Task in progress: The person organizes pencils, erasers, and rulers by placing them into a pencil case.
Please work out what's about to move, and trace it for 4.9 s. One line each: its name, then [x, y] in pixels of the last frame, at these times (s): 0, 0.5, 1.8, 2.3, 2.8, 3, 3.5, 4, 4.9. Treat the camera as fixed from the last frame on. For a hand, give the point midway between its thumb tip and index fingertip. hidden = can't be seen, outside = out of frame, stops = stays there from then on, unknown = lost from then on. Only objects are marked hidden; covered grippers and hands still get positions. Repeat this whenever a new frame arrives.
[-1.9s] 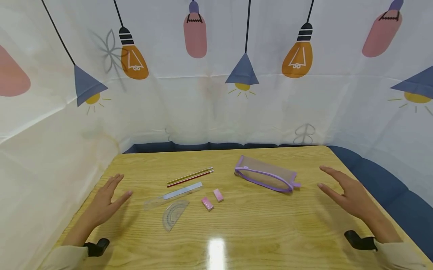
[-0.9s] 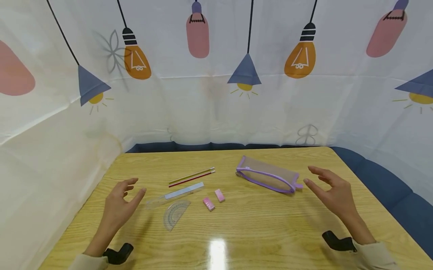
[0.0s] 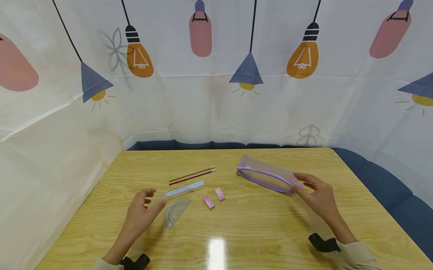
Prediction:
left hand: [158, 198] [167, 205] [175, 212] [176, 212] [175, 213] [176, 213] [176, 213] [175, 212] [177, 209]
right hand: [297, 183] [294, 185] [290, 186] [289, 186] [288, 184] [288, 183] [287, 181] [287, 178] [287, 176]

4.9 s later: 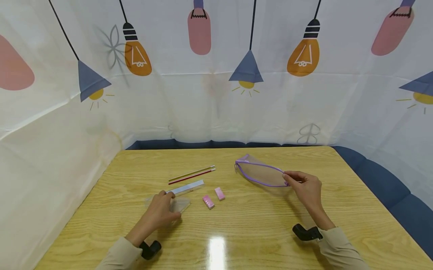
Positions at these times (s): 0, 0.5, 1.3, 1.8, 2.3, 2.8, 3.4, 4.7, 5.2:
clear plastic protractor: [179, 206] [182, 202] [193, 194] [203, 186] [212, 181] [222, 180] [233, 179] [255, 176] [260, 178]
left hand: [176, 209] [180, 204] [193, 194] [202, 188] [213, 182] [223, 182] [233, 181] [254, 178] [259, 180]

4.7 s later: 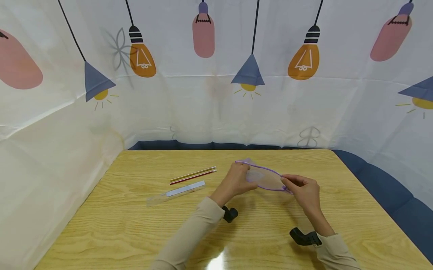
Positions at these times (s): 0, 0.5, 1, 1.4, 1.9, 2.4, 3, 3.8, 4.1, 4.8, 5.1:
clear plastic protractor: [256, 177] [261, 179] [263, 179] [265, 179] [267, 181] [268, 183] [269, 184] [267, 183] [266, 183] [262, 181] [262, 181]
left hand: [255, 179] [260, 180] [263, 182] [265, 181] [267, 181] [267, 184] [270, 185] [268, 182] [267, 181] [263, 180] [260, 178]

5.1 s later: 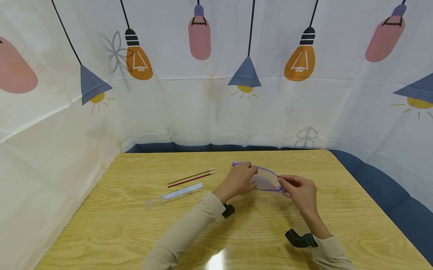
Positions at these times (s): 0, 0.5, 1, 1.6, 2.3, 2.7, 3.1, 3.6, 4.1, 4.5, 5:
left hand: [258, 179] [247, 178] [239, 180] [227, 184] [213, 185] [209, 188] [206, 194] [207, 201] [209, 203] [210, 207] [209, 208]

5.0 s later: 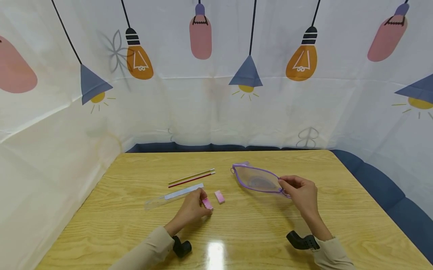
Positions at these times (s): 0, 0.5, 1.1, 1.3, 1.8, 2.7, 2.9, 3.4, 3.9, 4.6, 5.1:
pink eraser: [207, 204] [206, 202] [206, 200] [206, 199] [207, 197] [212, 191] [215, 189] [220, 186] [226, 184] [236, 179] [244, 178]
left hand: [209, 209] [208, 208] [207, 205] [208, 203] [209, 201] [215, 192] [219, 192] [224, 189] [229, 186] [239, 182] [249, 182]

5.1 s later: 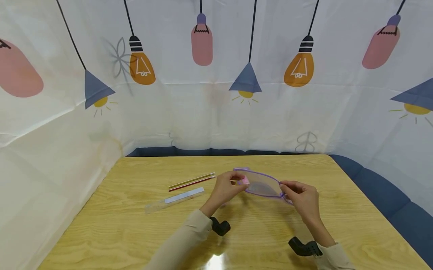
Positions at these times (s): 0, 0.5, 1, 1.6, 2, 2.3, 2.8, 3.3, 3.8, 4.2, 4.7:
pink eraser: [244, 181] [249, 181] [252, 182] [256, 184] [256, 186] stops
left hand: [249, 184] [253, 184] [256, 185] [259, 187] [260, 188] [259, 190] [261, 190] [261, 190] [259, 190] [256, 189] [253, 190]

